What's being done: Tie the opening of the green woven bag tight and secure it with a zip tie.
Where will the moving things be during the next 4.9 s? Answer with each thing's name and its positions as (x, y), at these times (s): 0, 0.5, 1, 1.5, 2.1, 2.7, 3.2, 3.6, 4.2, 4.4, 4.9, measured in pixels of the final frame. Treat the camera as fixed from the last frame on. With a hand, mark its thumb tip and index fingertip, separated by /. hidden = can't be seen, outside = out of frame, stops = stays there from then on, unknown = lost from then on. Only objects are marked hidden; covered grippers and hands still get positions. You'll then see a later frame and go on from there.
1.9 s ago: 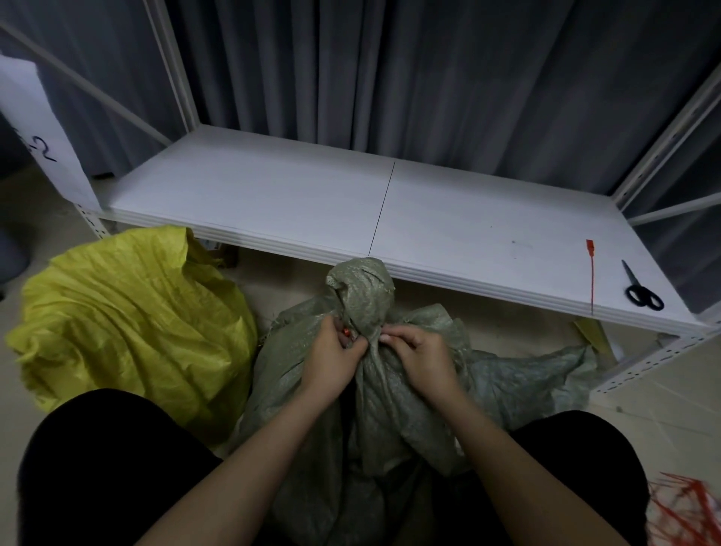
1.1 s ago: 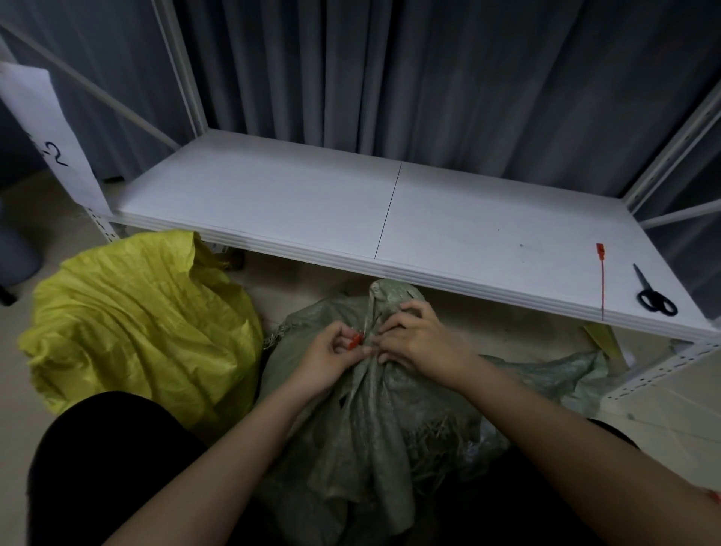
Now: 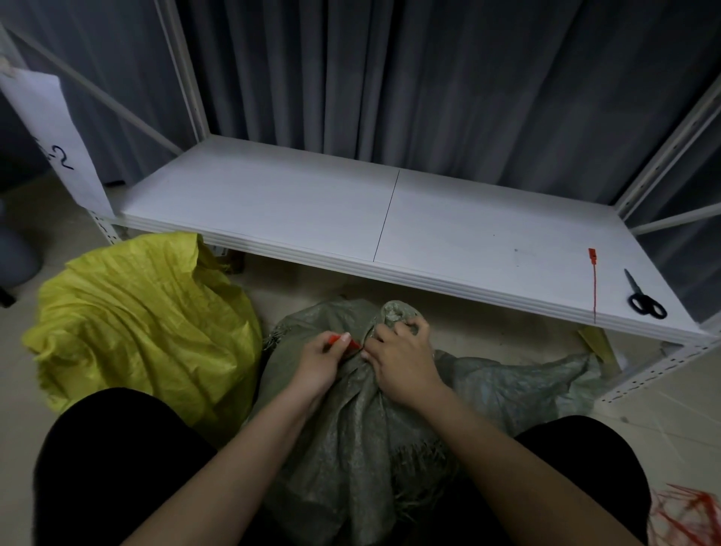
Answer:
green woven bag: (358, 417) (360, 419) (361, 420) (359, 423) (356, 430) (358, 427) (361, 425) (360, 427) (356, 435) (357, 432) (361, 429)
red zip tie: (350, 343) (350, 345) (353, 348) (359, 351) (363, 367) (363, 375) (365, 384) (368, 383) (376, 386) (380, 388) (378, 375)
left hand: (349, 334)/(355, 344) (340, 329)/(354, 339) (342, 333)/(359, 345) (350, 338)/(365, 348) (357, 352)/(363, 340) (361, 364)/(355, 373) (353, 374)/(352, 384) (366, 365)/(359, 375) (365, 366)/(359, 376) (368, 367)/(361, 375) (370, 371)/(361, 380)
right hand: (365, 355)/(373, 359) (365, 350)/(365, 352) (362, 350)/(360, 354) (364, 350)/(362, 357) (359, 372)/(363, 375) (385, 384)/(369, 349) (384, 359)/(377, 351) (386, 374)/(378, 355) (369, 388)/(376, 387) (375, 389)/(383, 385) (385, 379)/(379, 378)

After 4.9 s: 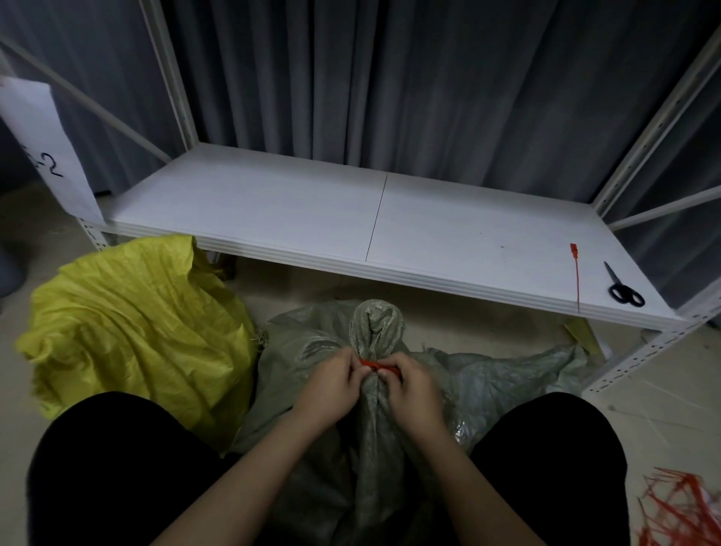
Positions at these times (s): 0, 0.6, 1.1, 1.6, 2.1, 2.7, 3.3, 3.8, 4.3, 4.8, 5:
red zip tie: (375, 366) (383, 376) (380, 369) (389, 359) (391, 345) (381, 349) (377, 350) (381, 346) (387, 348) (394, 350) (392, 355)
left hand: (368, 362)/(359, 371) (373, 369)/(364, 382) (376, 378)/(368, 395) (390, 357)/(364, 321) (392, 333)/(362, 313) (378, 341)/(361, 317) (377, 337)/(358, 314) (368, 334)/(329, 271) (376, 352)/(383, 342) (382, 361)/(391, 351) (375, 372)/(385, 357)
right hand: (382, 369)/(376, 369) (374, 378)/(372, 367) (377, 373)/(376, 368) (379, 365)/(376, 365) (388, 347)/(400, 353) (388, 363)/(390, 363) (391, 353)/(390, 359) (392, 345)/(390, 352) (389, 350)/(385, 362) (381, 368)/(378, 375) (378, 374)/(374, 382)

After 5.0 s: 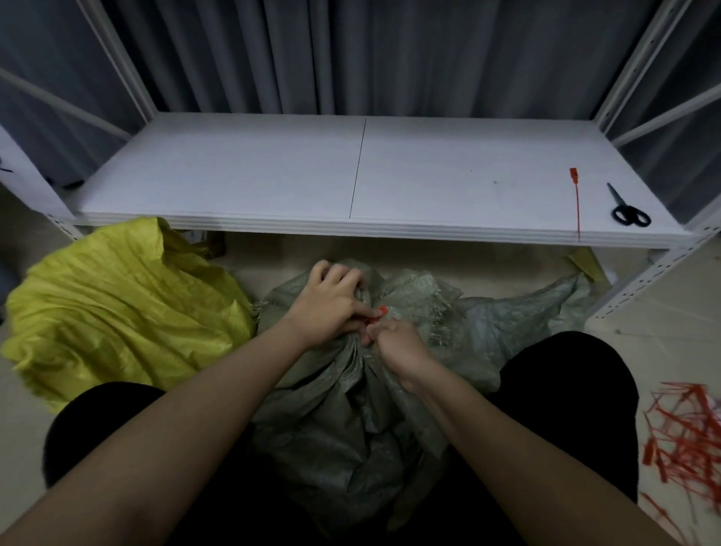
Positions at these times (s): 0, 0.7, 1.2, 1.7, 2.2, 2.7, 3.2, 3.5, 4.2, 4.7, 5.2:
green woven bag: (355, 392) (357, 390) (358, 383) (355, 382) (359, 352) stops
red zip tie: (380, 313) (374, 321) (359, 330) (371, 329) (369, 335) (371, 334) (380, 310) hidden hidden hidden hidden
black-handled scissors: (626, 209) (626, 209) (626, 209) (626, 209) (626, 209) (626, 209) (626, 209) (626, 209) (634, 202) (627, 200) (468, 225)
left hand: (366, 332)/(375, 315) (363, 327)/(376, 290) (360, 320)/(314, 262) (374, 329)/(361, 352) (362, 332)/(356, 344) (359, 333)/(355, 353) (371, 307)/(368, 318) (402, 274)/(382, 268) (566, 191)/(567, 188) (550, 205)/(546, 205) (418, 247)/(406, 242)
right hand: (369, 334)/(364, 343) (374, 343)/(368, 347) (361, 324)/(363, 344) (369, 331)/(367, 324) (363, 341)/(361, 334) (359, 338)/(359, 330) (371, 314)/(365, 301) (456, 266)/(448, 255) (640, 213)/(640, 218) (626, 204)/(633, 212) (456, 238)/(475, 240)

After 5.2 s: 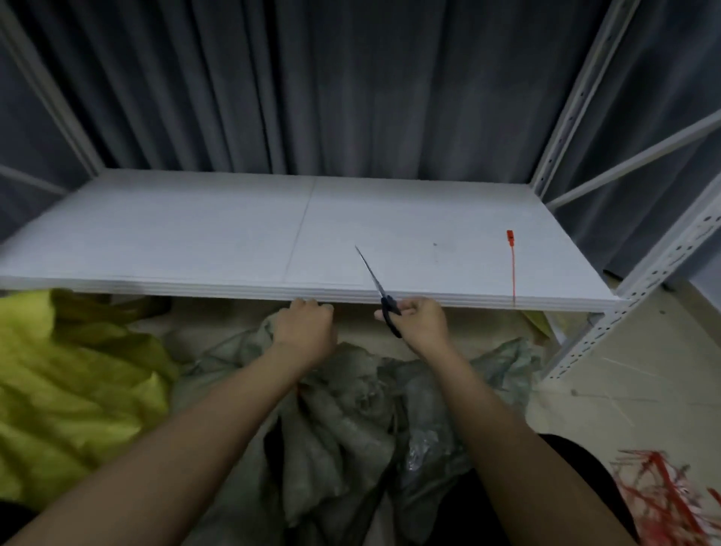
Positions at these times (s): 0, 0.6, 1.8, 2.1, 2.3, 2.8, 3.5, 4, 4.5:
red zip tie: hidden (294, 379) (262, 417) (263, 426) (260, 434) (258, 438) (260, 445) (258, 445) (256, 454)
black-handled scissors: (385, 299) (298, 386) (266, 450) (258, 449) (252, 455) (254, 463) (258, 463) (255, 460) (252, 466)
left hand: (333, 323)/(323, 316) (262, 392)/(257, 395) (231, 448)/(234, 444) (231, 468)/(235, 461) (227, 476)/(237, 465) (233, 473)/(227, 473) (222, 487)/(225, 474) (218, 486)/(222, 476) (221, 499)/(220, 485)
right hand: (375, 313)/(393, 314) (303, 395)/(316, 403) (245, 449)/(287, 465) (253, 455)/(282, 458) (247, 466)/(283, 465) (248, 485)/(288, 469) (254, 477)/(280, 475) (226, 480)/(280, 476) (238, 500)/(275, 474)

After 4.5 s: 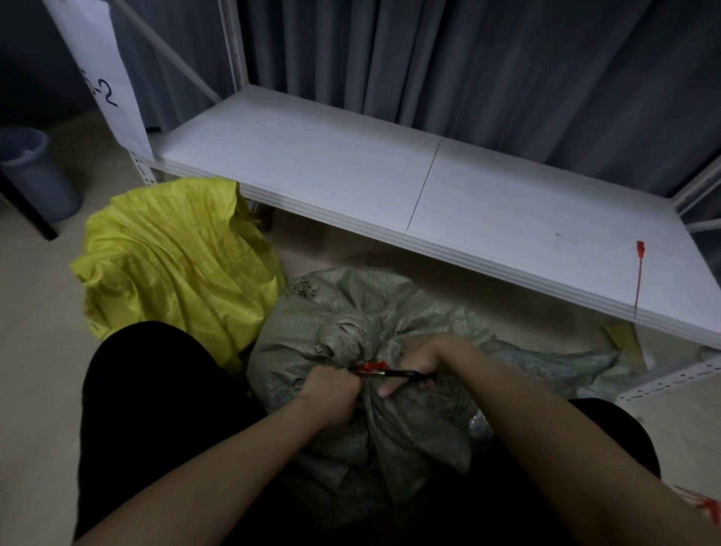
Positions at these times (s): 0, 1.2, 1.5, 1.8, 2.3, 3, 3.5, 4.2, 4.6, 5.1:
green woven bag: (360, 394) (360, 394) (360, 394) (360, 394) (360, 394) (360, 394) (360, 394) (361, 359) (355, 360) (361, 374)
red zip tie: (372, 367) hidden hidden hidden hidden hidden (379, 336) (379, 336) (379, 336) (375, 343)
black-handled scissors: (391, 373) (529, 298) (630, 290) (658, 293) (651, 283) (662, 286) stops
short thin red zip tie tail piece: hidden (497, 274) (581, 257) (604, 259) (609, 273) (616, 270) stops
left hand: (351, 390)/(346, 380) (497, 282)/(494, 285) (590, 262)/(578, 271) (615, 261)/(605, 254) (625, 253)/(618, 250) (522, 249)/(522, 253) (378, 274)/(364, 252) (346, 301)/(327, 303) (364, 358)/(327, 306) (346, 365)/(315, 337)
right hand: (375, 394)/(400, 386) (552, 319)/(551, 321) (644, 291)/(646, 304) (678, 294)/(681, 300) (676, 281)/(679, 280) (577, 251)/(562, 249) (417, 330)/(432, 295) (377, 359)/(405, 308) (369, 358)/(413, 317) (391, 350)/(396, 339)

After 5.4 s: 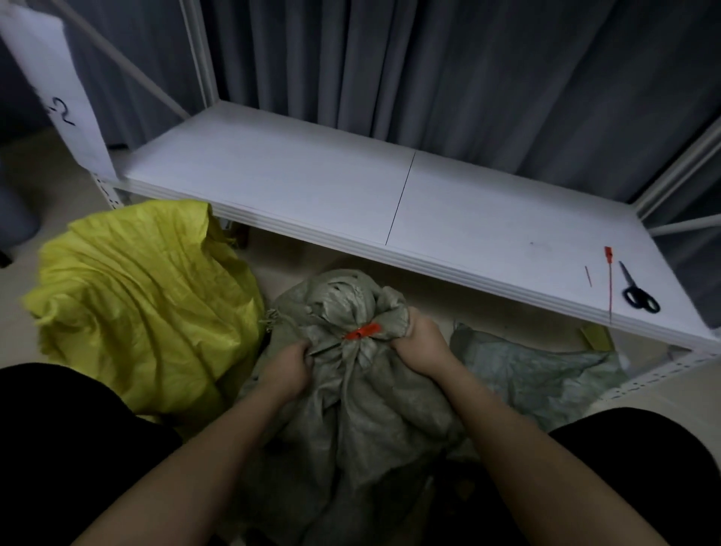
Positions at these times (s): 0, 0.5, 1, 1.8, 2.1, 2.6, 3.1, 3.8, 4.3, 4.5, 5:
green woven bag: (349, 400) (365, 394) (363, 412) (344, 411) (314, 402) (356, 379) (370, 314) (317, 171) (322, 196) (307, 178) (303, 151)
red zip tie: (363, 332) (369, 287) (355, 315) (344, 314) (308, 295) (285, 252) (307, 106) outside (352, 16) outside outside
left hand: (311, 352)/(312, 348) (316, 306)/(316, 313) (345, 327)/(354, 340) (350, 347)/(348, 288) (314, 320)/(317, 274) (314, 281)/(305, 242) (311, 155)/(279, 103) outside (332, 48)/outside (295, 54)/outside (252, 111)/(251, 111)
right hand: (381, 327)/(380, 315) (399, 282)/(400, 261) (396, 301)/(400, 286) (389, 326)/(378, 281) (377, 321)/(366, 303) (431, 288)/(425, 267) (531, 147)/(529, 117) (400, 22)/outside (308, 176)/(340, 76) (321, 121)/(320, 64) (320, 86)/(319, 37)

